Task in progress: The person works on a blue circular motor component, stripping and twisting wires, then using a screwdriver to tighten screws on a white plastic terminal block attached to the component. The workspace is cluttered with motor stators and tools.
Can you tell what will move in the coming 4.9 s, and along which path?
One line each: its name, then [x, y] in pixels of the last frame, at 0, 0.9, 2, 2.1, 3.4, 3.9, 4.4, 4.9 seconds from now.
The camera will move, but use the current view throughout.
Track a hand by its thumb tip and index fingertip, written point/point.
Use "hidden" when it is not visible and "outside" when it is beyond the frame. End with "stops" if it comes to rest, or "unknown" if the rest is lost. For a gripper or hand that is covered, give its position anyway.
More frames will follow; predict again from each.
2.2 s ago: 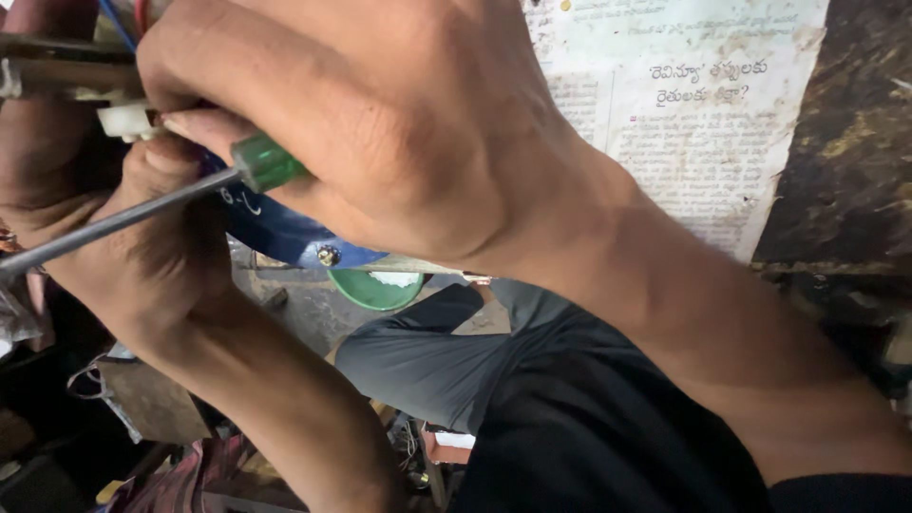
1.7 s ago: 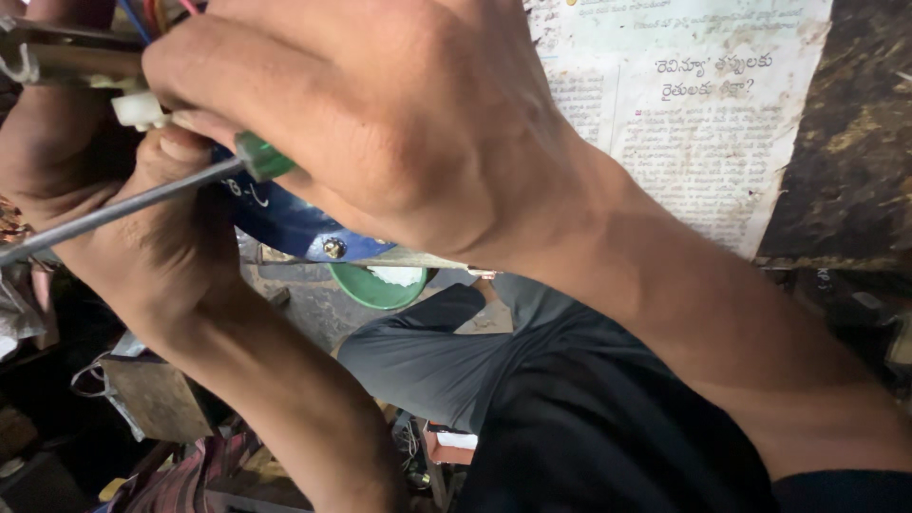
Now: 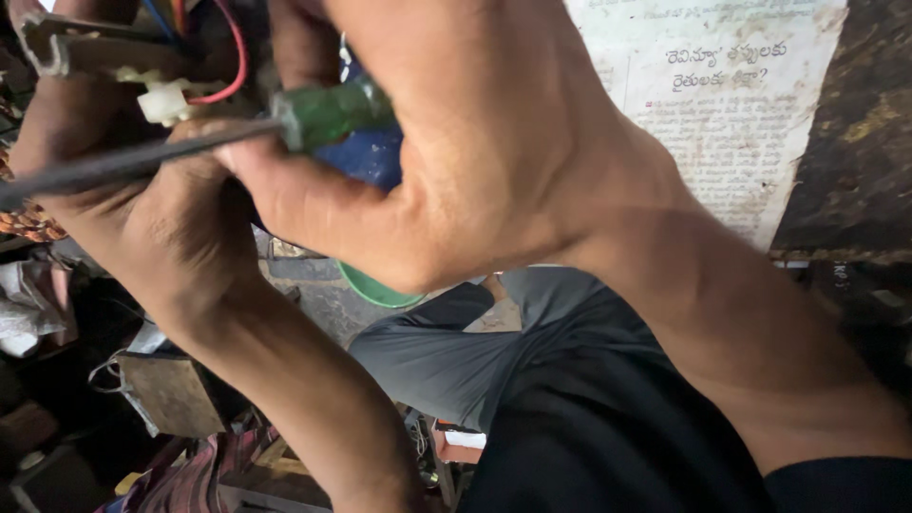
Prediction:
green-handled screwdriver: [278, 125] hidden [400, 75] [397, 80] [421, 70] [436, 60] [422, 45] [413, 8]
blue round fan motor with terminal block: [349, 154] [366, 75] [372, 75] [368, 74] [351, 59] [355, 51] [346, 44] [351, 38]
left hand: [236, 134]/[125, 31] [320, 59]/outside [332, 26]/outside [332, 29]/outside outside outside outside outside
right hand: [292, 133]/[304, 90] outside [429, 99]/[392, 47] [434, 99]/[401, 53] [429, 76]/[405, 44] [419, 49]/[427, 8] [395, 41]/[440, 32] [435, 18]/[468, 22]

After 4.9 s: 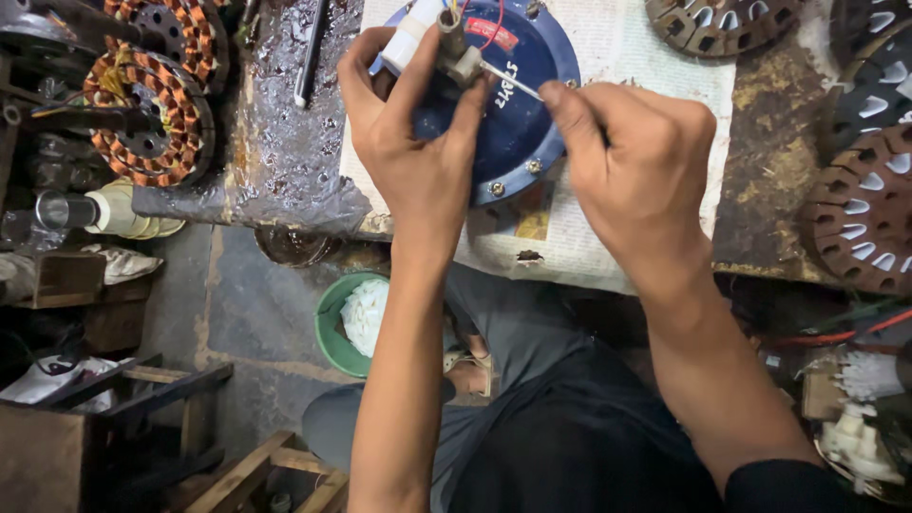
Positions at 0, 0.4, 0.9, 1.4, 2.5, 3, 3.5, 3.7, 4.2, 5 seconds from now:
green-handled screwdriver: [542, 97] [554, 102] [537, 92] [533, 99] [525, 90] [524, 84] [532, 92] [636, 6] outside outside
blue round fan motor with terminal block: [487, 107] [488, 96] [479, 94] [469, 98] [461, 96] [459, 93] [458, 89] [466, 91] [469, 97] [471, 97]
left hand: [479, 86]/[436, 32] [479, 82]/[432, 28] [477, 80]/[428, 22] [474, 84]/[426, 22] [469, 77]/[423, 15] [465, 74]/[419, 13] [461, 75]/[416, 16] [459, 81]/[415, 17] [464, 98]/[430, 22] [466, 102]/[429, 26]
right hand: [554, 103]/[568, 109] [537, 106]/[561, 98] [544, 99]/[557, 92] [538, 99]/[559, 94] [529, 105]/[534, 82] [522, 103]/[520, 71] [544, 79]/[529, 114] [609, 34]/[609, 25] outside outside

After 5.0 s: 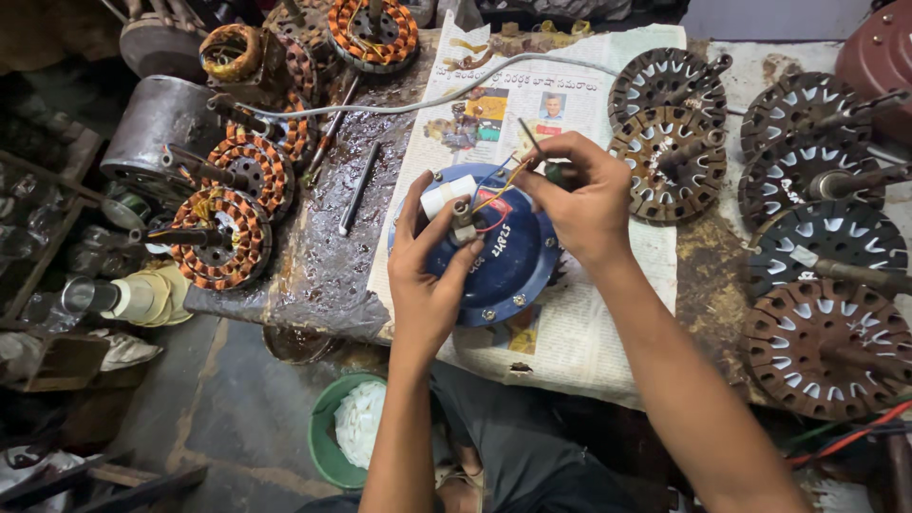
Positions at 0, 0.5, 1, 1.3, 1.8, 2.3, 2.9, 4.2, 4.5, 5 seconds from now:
green-handled screwdriver: [546, 160] [537, 172] [533, 163] [524, 183] [535, 212] [556, 218] [520, 267] [537, 264] stops
right hand: [518, 177]/[530, 160] [522, 187]/[530, 165] [514, 179]/[526, 175] [513, 198]/[518, 193] [518, 231]/[510, 204] [539, 239]/[537, 222] [518, 274]/[514, 252] [519, 271]/[526, 244] [525, 274]/[535, 253] [528, 278]/[542, 252]

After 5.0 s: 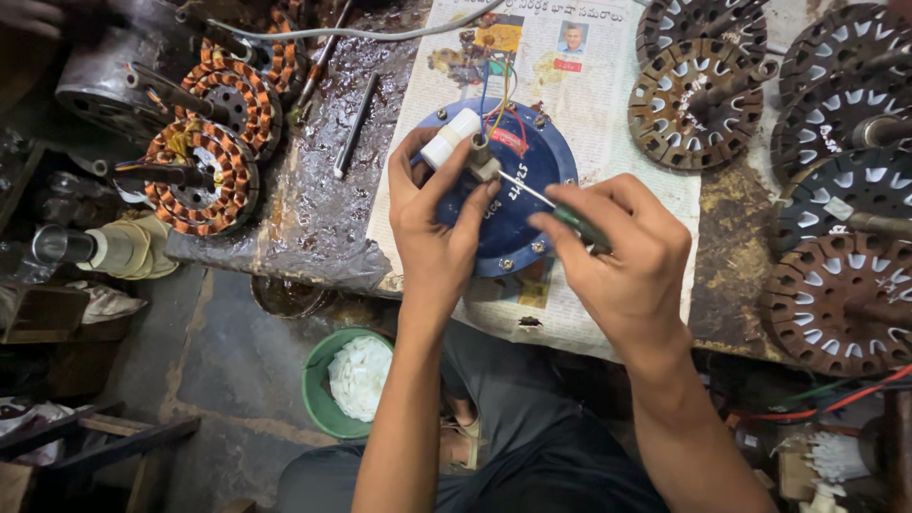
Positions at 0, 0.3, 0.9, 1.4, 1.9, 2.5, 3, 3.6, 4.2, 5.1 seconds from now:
green-handled screwdriver: [556, 208] [545, 205] [565, 200] [561, 189] [589, 160] [602, 156] [585, 145] [588, 151] [594, 149] [603, 137]
blue round fan motor with terminal block: [489, 187] [488, 187] [487, 186] [485, 187] [481, 182] [506, 186] [512, 181] stops
left hand: [491, 188]/[468, 142] [490, 186]/[467, 141] [487, 186]/[465, 140] [476, 187]/[469, 130] [472, 182]/[441, 125] [548, 154]/[553, 133] [541, 149]/[549, 132] [539, 146]/[542, 134] [541, 147]/[540, 134] [488, 130]/[496, 99]
right hand: [544, 222]/[561, 193] [545, 221]/[551, 200] [564, 209]/[568, 190] [541, 201]/[543, 163] [548, 162]/[576, 126] [563, 158]/[576, 131] [565, 157]/[562, 149] [560, 155]/[561, 143] [554, 148]/[570, 133] [563, 154]/[565, 141]

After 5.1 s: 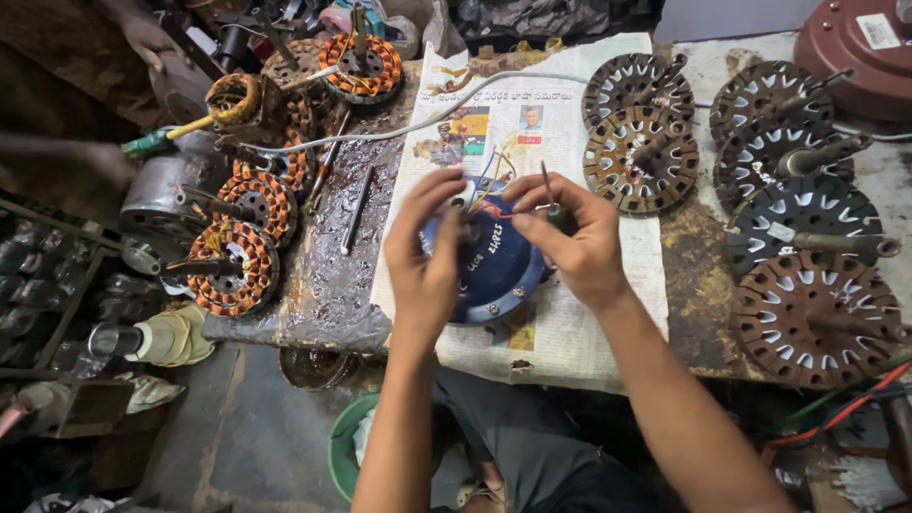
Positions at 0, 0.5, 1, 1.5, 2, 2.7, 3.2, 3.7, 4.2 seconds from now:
green-handled screwdriver: [553, 207] [532, 208] [518, 249] [517, 261] [504, 259] stops
blue round fan motor with terminal block: [479, 248] [477, 256] [478, 262] [480, 276] [481, 287] stops
left hand: [456, 212]/[459, 188] [464, 257]/[458, 209] [470, 264]/[462, 216] [463, 258]/[454, 218] [463, 258]/[451, 233] [472, 261]/[449, 248] stops
right hand: [522, 223]/[523, 212] [502, 227]/[503, 217] [493, 263]/[498, 244] [499, 262]/[499, 245] [504, 263]/[501, 253] [505, 266]/[499, 256] [498, 267]/[496, 258] [500, 265]/[494, 256] [495, 260]/[492, 256]

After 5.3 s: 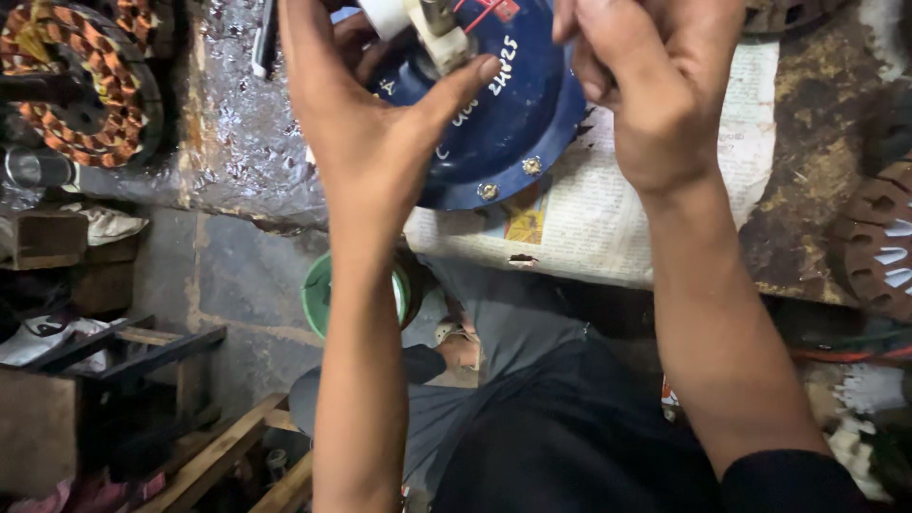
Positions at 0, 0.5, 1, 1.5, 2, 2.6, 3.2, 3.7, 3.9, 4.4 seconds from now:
green-handled screwdriver: hidden [549, 114] [549, 111] [574, 95] [574, 79] [562, 63] [568, 74] [568, 76] [569, 66] [578, 62]
blue round fan motor with terminal block: [470, 93] [473, 83] [472, 85] [475, 85] [476, 77] [471, 74] [469, 68] stops
left hand: [487, 62]/outside [485, 51]/outside [484, 45]/outside [488, 45]/outside [479, 41]/outside [480, 38]/outside [481, 28]/outside [481, 29]/outside stops
right hand: [597, 1]/[585, 28] [539, 125]/[547, 90] [544, 113]/[542, 83] [560, 82]/[598, 76] [570, 92]/[594, 53] [567, 81]/[583, 55] [540, 97]/[585, 50] [546, 74]/[584, 50] [561, 79]/[576, 54] [575, 52]/[597, 40]

